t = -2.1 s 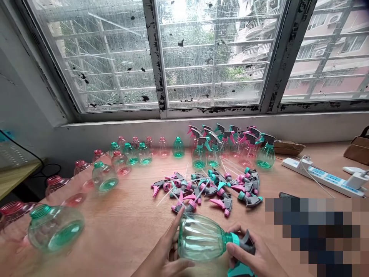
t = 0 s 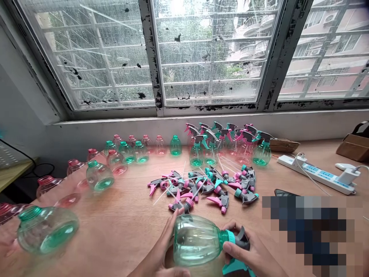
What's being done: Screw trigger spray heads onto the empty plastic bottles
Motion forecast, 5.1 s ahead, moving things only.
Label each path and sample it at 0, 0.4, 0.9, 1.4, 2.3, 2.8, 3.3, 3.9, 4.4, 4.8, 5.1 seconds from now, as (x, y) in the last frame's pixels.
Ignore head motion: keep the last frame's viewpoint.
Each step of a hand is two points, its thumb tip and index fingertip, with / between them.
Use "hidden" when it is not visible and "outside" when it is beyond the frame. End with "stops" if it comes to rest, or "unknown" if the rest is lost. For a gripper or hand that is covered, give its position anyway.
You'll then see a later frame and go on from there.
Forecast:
left hand: (190, 272)/(178, 210) (189, 267)/(178, 210) (191, 268)/(178, 208) (191, 270)/(177, 209) (191, 274)/(178, 209) (189, 266)/(178, 211) (188, 265)/(178, 210) (190, 265)/(178, 209) (188, 269)/(178, 210) (189, 265)/(179, 210) (187, 262)/(179, 210)

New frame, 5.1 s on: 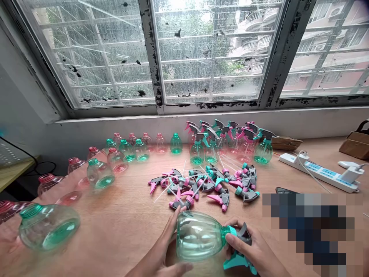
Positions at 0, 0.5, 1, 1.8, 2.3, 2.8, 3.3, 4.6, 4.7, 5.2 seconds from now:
left hand: (187, 259)/(179, 207) (188, 259)/(179, 207) (186, 260)/(178, 208) (186, 264)/(179, 208) (188, 263)/(177, 206) (188, 266)/(178, 208) (187, 265)/(178, 208) (189, 269)/(178, 208) (189, 269)/(178, 208) (189, 265)/(178, 207)
right hand: (225, 233)/(226, 236) (224, 238)/(224, 233) (224, 240)/(224, 232) (225, 239)/(224, 235) (224, 243)/(224, 239) (225, 244)/(223, 238) (225, 242)/(224, 239) (224, 246)/(222, 236) stops

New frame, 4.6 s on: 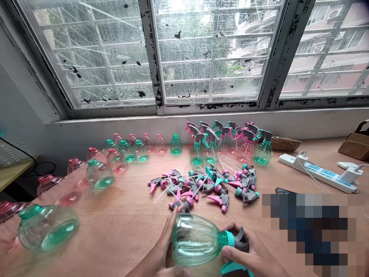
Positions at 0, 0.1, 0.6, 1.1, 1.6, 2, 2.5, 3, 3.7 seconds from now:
left hand: (189, 270)/(178, 209) (189, 270)/(178, 209) (188, 266)/(177, 208) (188, 265)/(178, 208) (186, 256)/(178, 208) (187, 261)/(178, 208) (185, 257)/(178, 209) (187, 265)/(179, 209) (187, 267)/(178, 209)

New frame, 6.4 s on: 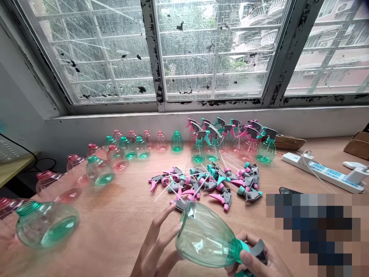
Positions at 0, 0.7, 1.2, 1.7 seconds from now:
green plastic bottle: (205, 237) (200, 256) (247, 162) (247, 143)
teal and grey spray head: hidden hidden (301, 169) (254, 126)
left hand: (179, 257)/(181, 225) outside/(178, 228) outside/(214, 227) (256, 172)/(256, 165)

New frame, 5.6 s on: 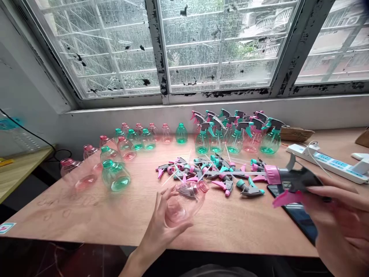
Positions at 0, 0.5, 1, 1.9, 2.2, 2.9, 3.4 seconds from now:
pink plastic bottle: (183, 205) (187, 209) (193, 207) (199, 208) (200, 210) (201, 212) (201, 215)
pink and grey spray head: hidden (297, 189) (236, 207) (240, 220) (240, 222) (241, 221) (241, 220)
left hand: (188, 220)/(175, 186) (192, 226)/(179, 190) (193, 228)/(180, 190) (195, 226)/(180, 187) (195, 225)/(185, 190) (195, 231)/(182, 188) (196, 235)/(181, 188)

